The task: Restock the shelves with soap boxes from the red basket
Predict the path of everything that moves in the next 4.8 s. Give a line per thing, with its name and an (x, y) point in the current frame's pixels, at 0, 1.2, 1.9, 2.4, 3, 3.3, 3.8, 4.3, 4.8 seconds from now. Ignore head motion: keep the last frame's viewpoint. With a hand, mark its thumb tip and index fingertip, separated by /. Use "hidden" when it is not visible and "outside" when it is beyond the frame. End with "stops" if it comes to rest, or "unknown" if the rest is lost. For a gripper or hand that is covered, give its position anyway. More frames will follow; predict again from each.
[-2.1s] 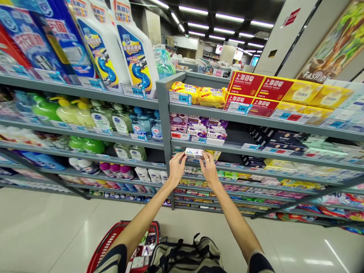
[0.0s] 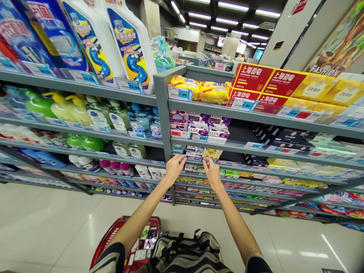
left hand: (186, 159)/(187, 157) (189, 157)/(190, 157) (187, 154)/(187, 153) (187, 153)/(188, 154) (208, 164)/(202, 155) stops
right hand: (204, 162)/(204, 159) (201, 159)/(202, 157) (201, 155)/(201, 156) (201, 156)/(200, 156) (219, 157)/(221, 153) (219, 157)/(218, 155) (218, 155)/(219, 152) (220, 154)/(218, 154) (218, 157)/(218, 154)

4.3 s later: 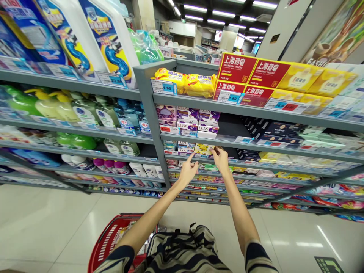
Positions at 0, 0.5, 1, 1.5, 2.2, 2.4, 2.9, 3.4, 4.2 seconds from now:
left hand: (199, 162)/(194, 153) (200, 161)/(194, 151) (181, 158)/(179, 154) (160, 154)/(156, 149) (163, 155)/(163, 149) (162, 153)/(161, 146) (163, 148)/(164, 146) stops
right hand: (212, 149)/(210, 149) (210, 152)/(210, 149) (214, 157)/(215, 153) (171, 158)/(174, 150) (170, 159)/(175, 149) (171, 159)/(176, 148) (172, 154)/(176, 142) (170, 150)/(174, 141) (170, 150)/(174, 141)

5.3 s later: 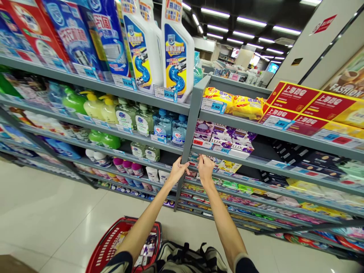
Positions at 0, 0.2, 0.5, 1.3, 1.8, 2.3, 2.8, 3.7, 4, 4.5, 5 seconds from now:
right hand: (201, 156)/(197, 159) (201, 156)/(196, 160) (200, 157)/(196, 158) (197, 168)/(201, 160) (196, 168)/(201, 160) (195, 169)/(200, 160) (194, 168)/(202, 159) (195, 169)/(198, 161) (195, 171)/(199, 162) (196, 171)/(200, 162) (197, 166)/(201, 156)

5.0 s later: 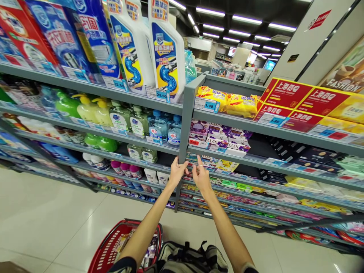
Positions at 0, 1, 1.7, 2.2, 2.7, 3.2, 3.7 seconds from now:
left hand: (189, 161)/(185, 158) (191, 159)/(187, 158) (190, 159)/(186, 159) (190, 159)/(185, 160) (192, 160)/(185, 161) (192, 159)/(185, 160) (194, 172)/(192, 164)
right hand: (194, 167)/(198, 156) (199, 156)/(195, 158) (198, 167)/(198, 162) (231, 171)/(239, 166) (231, 167)/(237, 165) (231, 168)/(237, 166) (208, 175)/(207, 170)

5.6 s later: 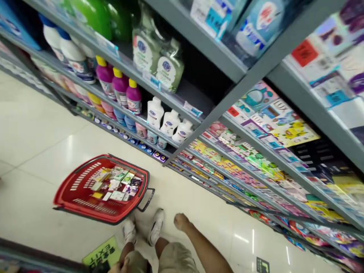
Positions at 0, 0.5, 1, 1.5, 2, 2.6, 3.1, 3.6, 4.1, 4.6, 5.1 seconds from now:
white and purple LUX soap box: (135, 184) (135, 184) (133, 180) (118, 215) outside outside outside outside outside outside outside
right hand: (171, 219)/(173, 215) (124, 195)/(127, 191) (124, 191)/(128, 187) (124, 214)/(127, 213) outside/(218, 256) outside outside outside outside outside outside

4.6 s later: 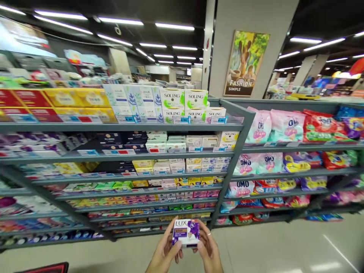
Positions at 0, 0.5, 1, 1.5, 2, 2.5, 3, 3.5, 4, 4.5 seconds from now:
white and purple LUX soap box: (187, 231) (184, 227) (136, 219) (51, 237) (29, 199) (12, 149) (11, 139) (8, 138) stops
left hand: (179, 235)/(175, 214) (177, 235)/(168, 212) (119, 237)/(120, 210) (18, 254)/(45, 235) (3, 209)/(14, 195) outside outside outside outside outside
right hand: (199, 239)/(198, 221) (199, 233)/(195, 212) (146, 227)/(153, 204) (53, 242)/(82, 221) (42, 201)/(59, 186) (16, 157)/(31, 148) (21, 145)/(27, 138) (16, 144)/(20, 137) (10, 141)/(21, 137) (8, 143)/(20, 136)

